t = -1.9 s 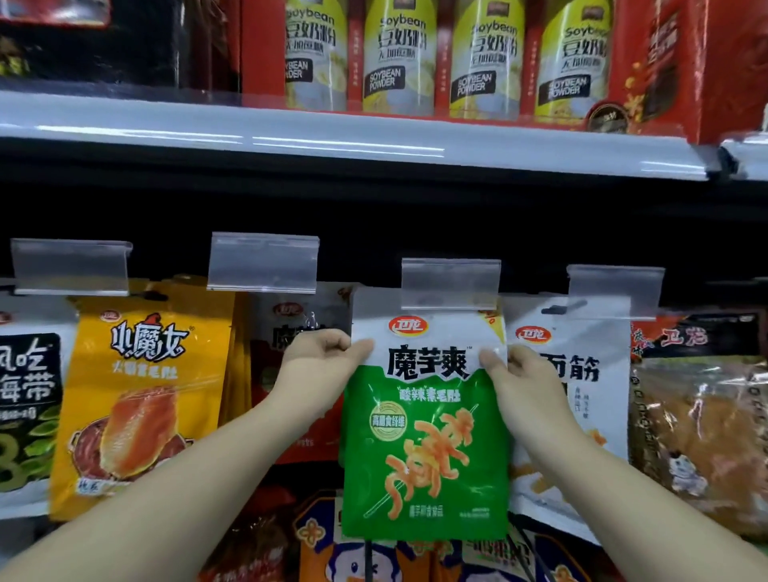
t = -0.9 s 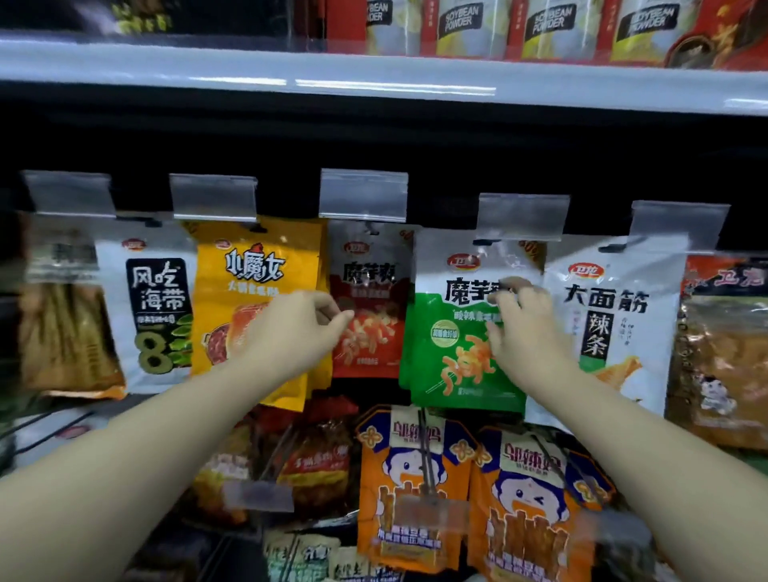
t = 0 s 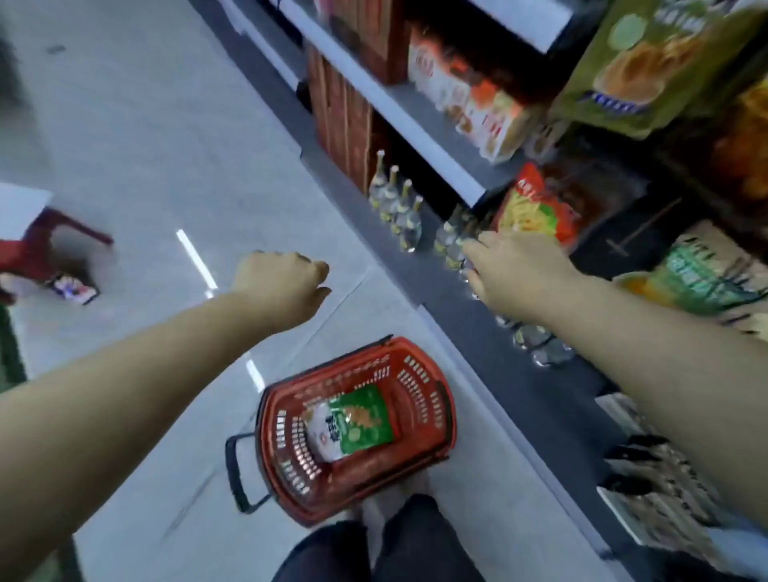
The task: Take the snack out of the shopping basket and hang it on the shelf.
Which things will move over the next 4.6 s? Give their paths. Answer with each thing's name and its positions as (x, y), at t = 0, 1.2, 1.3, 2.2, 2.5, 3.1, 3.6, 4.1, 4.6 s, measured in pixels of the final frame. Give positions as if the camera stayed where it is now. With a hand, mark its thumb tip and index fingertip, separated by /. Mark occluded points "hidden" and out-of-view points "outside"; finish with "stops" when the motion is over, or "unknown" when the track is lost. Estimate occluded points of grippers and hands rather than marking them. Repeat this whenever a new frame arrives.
green and white konjac snack pouch: (349, 424) (342, 450) (344, 454) (356, 422) (351, 388) (434, 162) hidden hidden hidden
left hand: (335, 279)/(319, 271) (331, 495)/(340, 480) (332, 488)/(336, 480) (328, 423)/(331, 431) (320, 382)/(317, 399) (346, 114)/(343, 150) unknown
right hand: (461, 257)/(466, 242) (336, 429)/(331, 423) (338, 435)/(336, 432) (373, 412)/(376, 417) (374, 380)/(374, 383) (507, 151)/(497, 156) unknown

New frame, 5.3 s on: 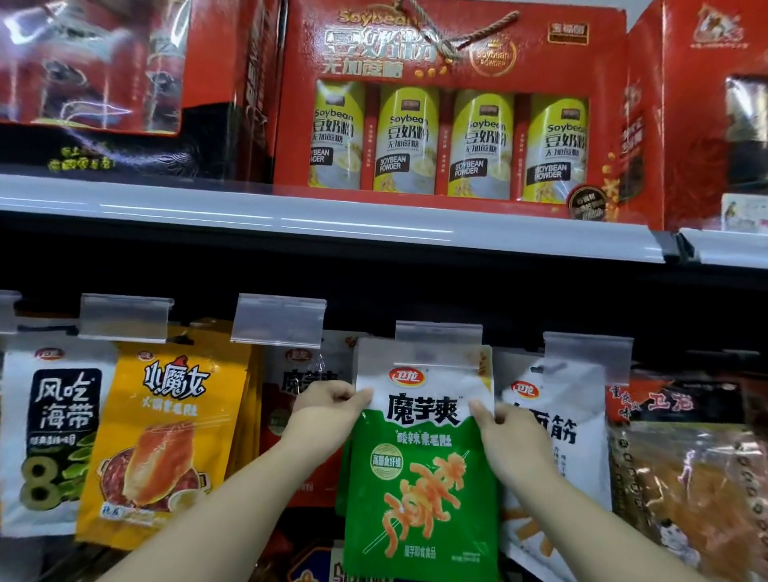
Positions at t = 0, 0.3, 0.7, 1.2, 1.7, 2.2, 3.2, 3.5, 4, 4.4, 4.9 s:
green and white konjac snack pouch: (422, 458) (421, 437) (401, 458) (211, 552) stops
left hand: (370, 386)/(362, 414) (370, 377)/(365, 403) (355, 402)/(346, 415) outside unknown
right hand: (474, 396)/(484, 431) (470, 390)/(486, 423) (456, 420)/(473, 397) outside unknown

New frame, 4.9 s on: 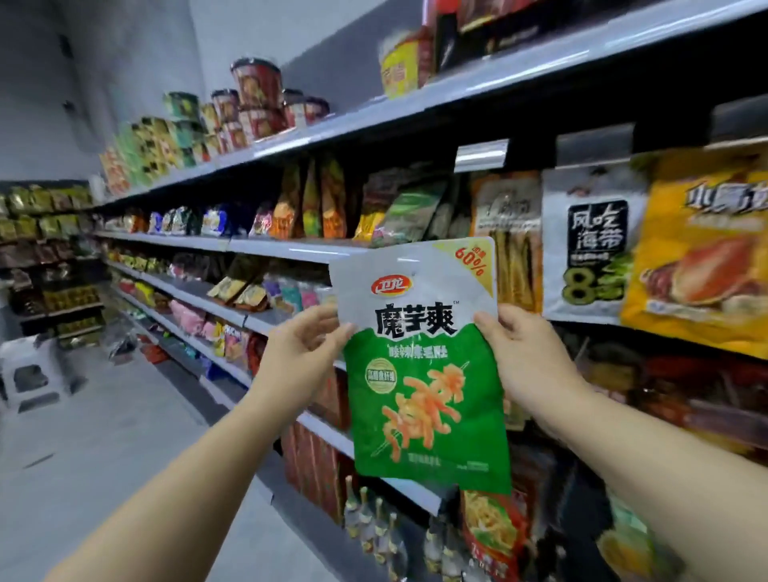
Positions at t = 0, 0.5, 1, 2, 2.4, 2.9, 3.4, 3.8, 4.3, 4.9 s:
green and white konjac snack pouch: (422, 364) outside outside outside outside outside stops
left hand: (351, 327)/(356, 317) (736, 248)/(735, 243) outside outside outside (702, 275)/(671, 273) (266, 471)/(252, 475) outside outside outside
right hand: (475, 313)/(487, 343) outside outside outside outside outside (405, 435)/(397, 416) outside outside outside

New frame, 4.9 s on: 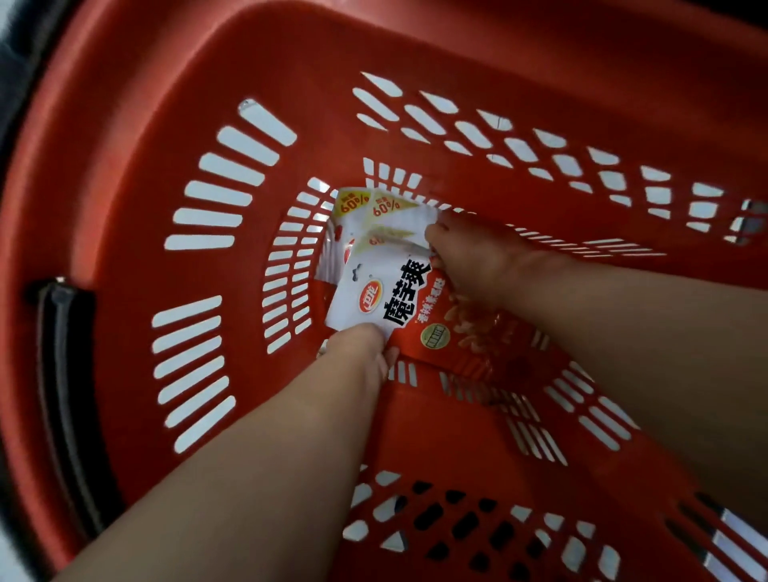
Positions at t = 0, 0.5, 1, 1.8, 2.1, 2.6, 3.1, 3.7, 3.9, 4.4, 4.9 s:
red and white konjac snack pouch: (420, 306) (458, 278) hidden hidden hidden hidden hidden hidden hidden hidden hidden
left hand: (374, 339)/(373, 333) (349, 281)/(362, 301) unknown
right hand: (442, 251)/(428, 233) (537, 256)/(532, 259) unknown

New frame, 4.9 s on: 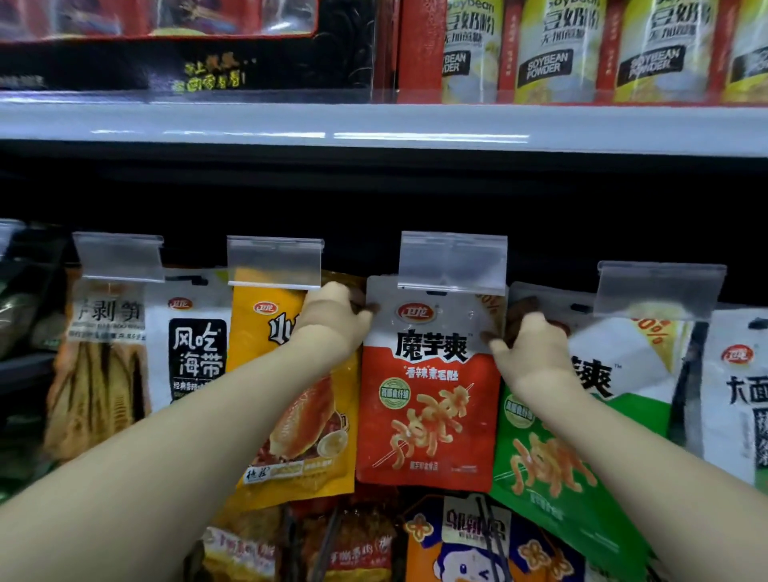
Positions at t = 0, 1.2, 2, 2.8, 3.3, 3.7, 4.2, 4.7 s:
red and white konjac snack pouch: (430, 384) hidden hidden hidden hidden hidden hidden (194, 515)
right hand: (495, 334)/(513, 335) outside unknown

